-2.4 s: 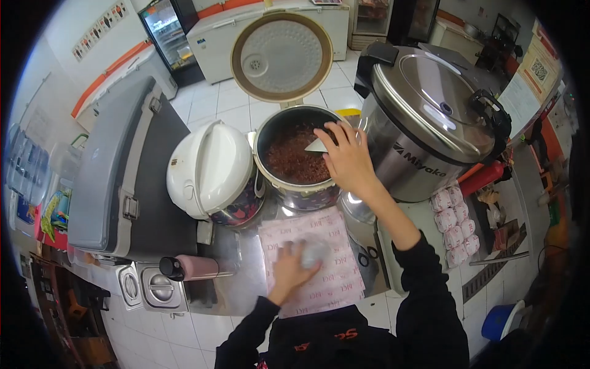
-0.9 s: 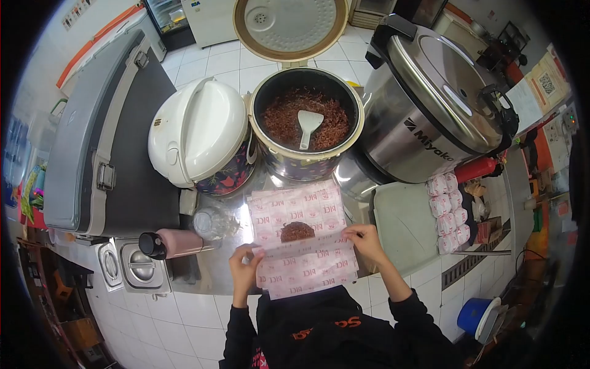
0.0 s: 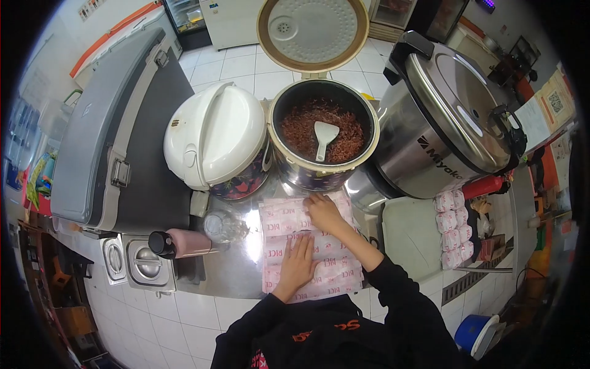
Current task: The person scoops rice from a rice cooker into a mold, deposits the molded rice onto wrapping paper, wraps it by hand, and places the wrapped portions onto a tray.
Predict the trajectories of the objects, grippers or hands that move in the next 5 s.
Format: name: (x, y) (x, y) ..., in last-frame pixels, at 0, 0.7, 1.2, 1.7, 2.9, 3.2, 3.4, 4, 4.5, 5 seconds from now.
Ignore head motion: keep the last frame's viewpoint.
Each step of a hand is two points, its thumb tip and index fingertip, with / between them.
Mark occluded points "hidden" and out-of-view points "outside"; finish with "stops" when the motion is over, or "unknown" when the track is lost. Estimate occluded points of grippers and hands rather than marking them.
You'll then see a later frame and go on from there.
left hand: (319, 260)/(311, 237) (319, 256)/(311, 235) (316, 256)/(309, 235) (307, 259)/(302, 242) (289, 260)/(291, 250) (308, 267)/(310, 250) (306, 269)/(308, 251) (307, 266)/(307, 251) (284, 258)/(289, 248) (285, 243)/(282, 236)
right hand: (313, 211)/(308, 205) (311, 223)/(308, 216) (310, 220)/(309, 215) (314, 248)/(313, 242) (329, 262)/(324, 250) (319, 249)/(316, 238) (313, 249)/(310, 240) (316, 259)/(314, 251) (330, 255)/(327, 245) (329, 241)/(328, 233)

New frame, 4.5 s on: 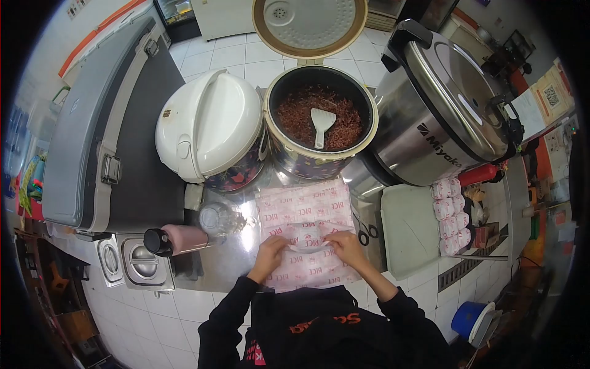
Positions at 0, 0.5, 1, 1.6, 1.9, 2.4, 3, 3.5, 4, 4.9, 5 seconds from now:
white plastic rice paddle: (322, 125) (322, 125) (322, 125) (322, 125) (322, 125) (322, 125) (322, 125) (327, 119) (328, 104) (309, 99) (319, 106)
translucent plastic mold bowl: (216, 219) (216, 219) (216, 219) (216, 219) (216, 219) (218, 217) (216, 213) (218, 214) (266, 205) (277, 202) (275, 204)
pink printed rice wrapper: (307, 237) (305, 234) (307, 239) (312, 234) (357, 238) (427, 197) stops
left hand: (283, 249)/(288, 238) (284, 234)/(280, 227) (291, 257)/(293, 246) (306, 251)/(296, 232) (351, 249)/(343, 221) (257, 236)/(239, 218) (236, 220)/(209, 210) (225, 216)/(200, 207) (226, 203)/(237, 184) (236, 191)/(249, 175) (234, 194)/(248, 177)
right hand: (330, 244)/(326, 234) (328, 230)/(327, 222) (317, 255)/(325, 234) (312, 244)/(324, 222) (355, 248)/(371, 227) (425, 198)/(432, 205) (364, 134)/(363, 129) (328, 135)/(330, 123) (332, 112)/(335, 112) (320, 103)/(324, 100) (330, 110)/(333, 108)

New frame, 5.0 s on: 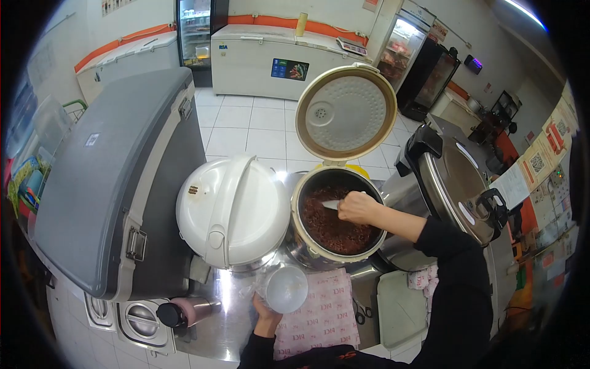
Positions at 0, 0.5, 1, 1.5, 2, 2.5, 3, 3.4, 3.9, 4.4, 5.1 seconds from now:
white plastic rice paddle: (336, 205) (338, 210) (341, 194) (360, 212) (347, 184) (343, 217) (334, 197) (336, 218) (327, 199) (338, 222) (352, 193)
translucent plastic mold bowl: (285, 289) (294, 296) (291, 295) (307, 283) (294, 277) (295, 275) (291, 276) (294, 277) (289, 279) (287, 280) (294, 274)
left hand: (256, 282)/(268, 267) (265, 290)/(279, 278) (262, 291)/(277, 279) (281, 271)/(297, 262) (278, 269)/(294, 259) (272, 268)/(292, 258) (276, 267)/(290, 258) (276, 269)/(290, 259) (278, 269)/(292, 261) (289, 270)/(296, 259) (270, 266)/(290, 256)
right hand: (348, 212)/(351, 211) (354, 211)/(357, 210) (349, 205)/(351, 205) (347, 229)/(348, 226) (357, 194)/(359, 192) (362, 220)/(362, 215) (350, 211)/(351, 206) (350, 222)/(353, 222) (343, 205)/(345, 203) (353, 227)/(354, 225) (365, 190)/(365, 190)

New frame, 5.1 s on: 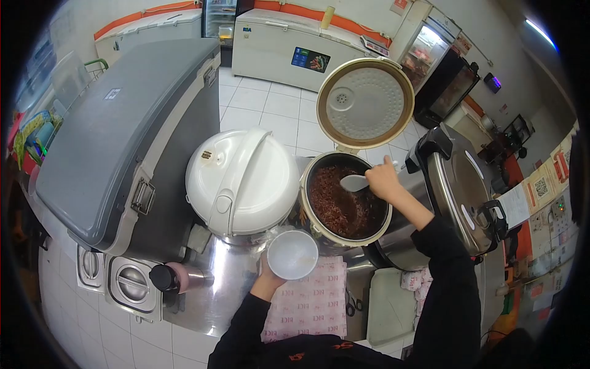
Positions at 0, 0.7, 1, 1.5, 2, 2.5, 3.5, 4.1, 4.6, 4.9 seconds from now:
white plastic rice paddle: (360, 182) (352, 204) (358, 199) (382, 172) (408, 181) (369, 183) (383, 183) (382, 180) (354, 201) (348, 210)
translucent plastic mold bowl: (292, 255) (291, 255) (298, 247) (335, 192) (354, 182) (322, 206) (344, 187) (336, 190) (336, 197) (315, 211)
left hand: (271, 241)/(292, 234) (272, 239)/(291, 234) (277, 236)/(295, 228) (328, 187)/(343, 178) (347, 179)/(363, 174) (305, 202)/(332, 191) (336, 180)/(351, 177) (325, 176)/(352, 175) (330, 176)/(356, 178) (302, 196)/(334, 193)
right hand: (373, 180)/(373, 180) (347, 203)/(353, 203) (355, 193)/(364, 193) (395, 162)/(393, 164) (399, 190)/(401, 181) (382, 181)/(379, 178) (396, 205)/(395, 190) (398, 206)/(396, 191) (375, 194)/(378, 209) (375, 196)/(376, 208)

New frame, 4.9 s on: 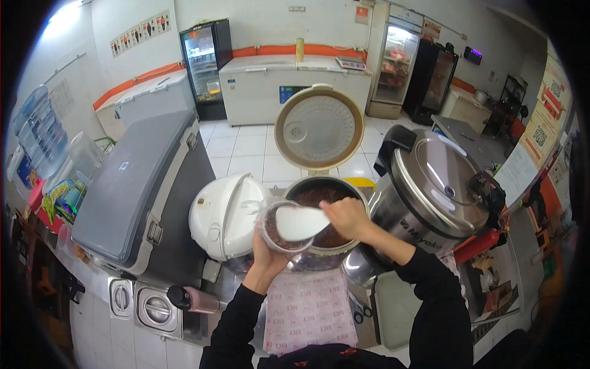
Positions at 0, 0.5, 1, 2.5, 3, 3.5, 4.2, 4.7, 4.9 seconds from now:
white plastic rice paddle: (306, 221) (329, 216) (338, 223) stops
translucent plastic mold bowl: (287, 229) (317, 311) (248, 314) (235, 290) stops
left hand: (261, 216)/(288, 210) (321, 318)/(315, 302) (236, 304)/(236, 304) (322, 336)/(319, 317) (322, 324)/(314, 306) (320, 320)/(312, 302) (315, 328)/(309, 316) (308, 327)/(307, 315) (300, 330)/(301, 317)
right hand: (325, 205)/(335, 215) (334, 206)/(338, 202) (337, 344)/(333, 337) (343, 300)/(342, 296) (314, 285)/(308, 277) (308, 289)/(307, 286) (314, 314)/(312, 310) (321, 324)/(315, 313) (328, 325)/(323, 314)

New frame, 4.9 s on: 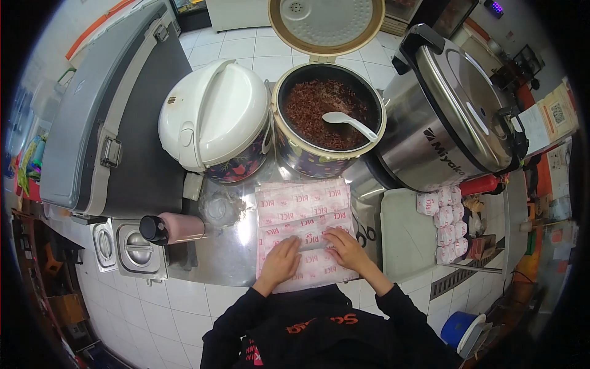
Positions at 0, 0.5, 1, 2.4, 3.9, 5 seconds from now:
pink printed rice wrapper: (308, 235) (307, 230) (306, 231) (306, 233) (304, 230) (429, 222)
left hand: (298, 256)/(299, 240) (285, 243)/(288, 230) (287, 237)/(283, 232) (289, 244)/(288, 236) (285, 225)/(295, 217) (286, 243)/(286, 218)
right hand: (329, 250)/(325, 236) (331, 233)/(328, 229) (328, 224)/(327, 219) (321, 248)/(327, 226) (311, 234)/(319, 218) (434, 221)/(433, 232)

